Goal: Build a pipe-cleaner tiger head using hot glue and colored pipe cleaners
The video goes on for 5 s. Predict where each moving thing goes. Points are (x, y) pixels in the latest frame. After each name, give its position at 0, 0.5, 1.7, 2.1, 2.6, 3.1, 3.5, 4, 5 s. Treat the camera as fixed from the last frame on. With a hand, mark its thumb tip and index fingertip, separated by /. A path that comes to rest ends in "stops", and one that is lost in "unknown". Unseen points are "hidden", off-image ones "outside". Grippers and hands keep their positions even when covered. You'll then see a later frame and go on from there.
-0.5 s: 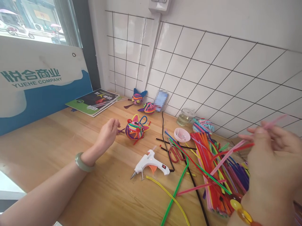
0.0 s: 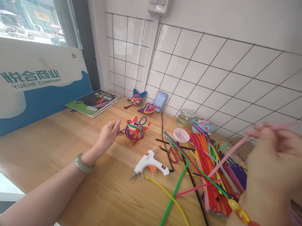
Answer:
light pink pipe cleaner: hidden (258, 124) (148, 143) (148, 142) (140, 136) (139, 137) (139, 136) (139, 137) (141, 143)
left hand: (120, 121)/(117, 132) (119, 122)/(117, 117) (137, 141)/(137, 143) (133, 137)/(133, 140) (127, 133)/(127, 137) (128, 133)/(129, 135) (128, 131)/(129, 135) (129, 131)/(129, 135) (132, 136)/(132, 140)

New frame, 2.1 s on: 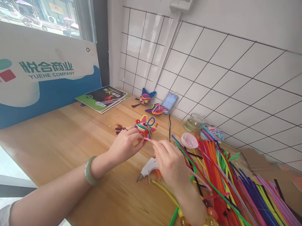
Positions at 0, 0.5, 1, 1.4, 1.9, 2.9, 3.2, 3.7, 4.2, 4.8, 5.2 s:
light pink pipe cleaner: (159, 146) (149, 138) (148, 139) (148, 137) (148, 138) (150, 146) (180, 163) (185, 160) (181, 153) (180, 152) (171, 148)
left hand: (144, 138)/(143, 141) (136, 134)/(136, 137) (137, 133)/(138, 136) (138, 132)/(138, 135) (138, 132)/(138, 136) (142, 137)/(141, 141) (147, 146)/(145, 148) (143, 138)/(135, 121) (144, 137)/(137, 120) (146, 134)/(138, 121) (142, 126)/(139, 120)
right hand: (157, 147)/(151, 143) (155, 144)/(147, 136) (154, 145)/(147, 137) (153, 145)/(147, 137) (153, 146)/(146, 138) (157, 153)/(150, 145) (161, 154)/(153, 150) (163, 152)/(156, 151) (161, 153)/(157, 156) (160, 152)/(157, 157) (164, 146)/(162, 148)

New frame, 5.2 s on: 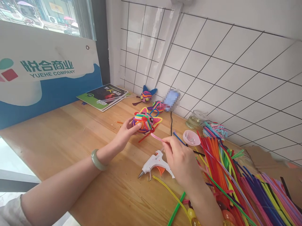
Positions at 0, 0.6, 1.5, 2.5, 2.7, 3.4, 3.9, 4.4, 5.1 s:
multicolored pipe-cleaner tiger head with pink and yellow ears: (143, 122) (149, 125) (150, 131) (153, 132) (153, 132) (154, 134) (155, 134) (156, 135) (154, 134)
light pink pipe cleaner: (172, 145) (166, 147) (167, 151) (175, 156) (175, 156) (174, 158) (175, 159) (177, 159) (180, 161)
left hand: (142, 123)/(140, 118) (149, 137)/(146, 119) (153, 144)/(148, 122) (151, 145)/(152, 124) (151, 143)/(152, 125) (151, 144)/(153, 126) (148, 139)/(153, 127) (146, 138)/(152, 128) (149, 138)/(152, 129)
right hand: (165, 143)/(163, 145) (154, 151)/(158, 142) (154, 150)/(153, 151) (158, 147)/(157, 151) (157, 147)/(156, 151) (158, 150)/(158, 157) (156, 150)/(157, 157) (158, 150)/(158, 158) (156, 149)/(155, 153)

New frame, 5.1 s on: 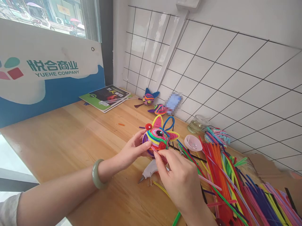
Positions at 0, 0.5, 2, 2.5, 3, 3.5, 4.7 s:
multicolored pipe-cleaner tiger head with pink and yellow ears: (156, 139) (156, 140) (147, 132) (140, 123) (117, 102) (145, 134) (148, 139)
light pink pipe cleaner: (183, 168) (177, 171) (166, 170) (166, 166) (165, 165) (167, 163) (172, 166)
left hand: (152, 142)/(154, 133) (146, 135)/(153, 132) (141, 129)/(148, 126) (137, 125)/(141, 117) (116, 103)/(118, 98) (146, 144)/(146, 129) (148, 152)/(152, 134)
right hand: (158, 154)/(157, 159) (153, 159)/(153, 160) (152, 171)/(157, 168) (155, 166)/(158, 168) (155, 162)/(156, 165) (158, 161)/(158, 163) (158, 160)/(149, 143)

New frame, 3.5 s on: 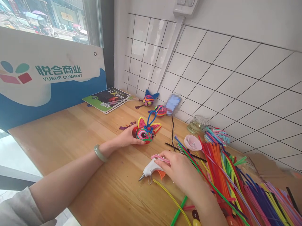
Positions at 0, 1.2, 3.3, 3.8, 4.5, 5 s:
multicolored pipe-cleaner tiger head with pink and yellow ears: (144, 133) (148, 138) (147, 125) (143, 124) stops
light pink pipe cleaner: (166, 161) (171, 164) hidden (168, 160) (168, 152) (169, 160)
left hand: (146, 143)/(146, 129) (148, 150)/(152, 133) (140, 128)/(139, 131) (155, 153)/(149, 160) (152, 148)/(145, 151) (151, 148)/(150, 148)
right hand: (157, 158)/(158, 161) (157, 158)/(148, 142) unknown

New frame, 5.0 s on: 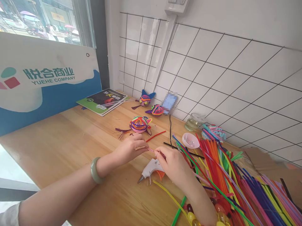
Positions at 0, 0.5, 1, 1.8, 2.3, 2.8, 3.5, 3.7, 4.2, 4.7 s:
multicolored pipe-cleaner tiger head with pink and yellow ears: (140, 124) (140, 124) (140, 124) (140, 124) (139, 125) (140, 124) (142, 127) (142, 127) (143, 128) (149, 131)
light pink pipe cleaner: (168, 159) (167, 159) (168, 160) (168, 159) (167, 155) (168, 152) (165, 152) stops
left hand: (149, 149)/(148, 149) (147, 147)/(149, 149) (148, 151)/(150, 153) (148, 154)/(149, 156) (138, 127)/(132, 119) (143, 129)/(134, 116) (144, 135)/(141, 120) (143, 136)/(143, 121) (142, 138)/(143, 123) (147, 143)/(149, 126)
right hand: (158, 151)/(155, 158) (157, 151)/(155, 156) (157, 153)/(156, 159) (158, 153)/(156, 159) (160, 151)/(158, 156) (162, 146)/(164, 158) (160, 148)/(159, 154) (160, 148)/(158, 153) (159, 149)/(157, 153) (159, 147)/(155, 147)

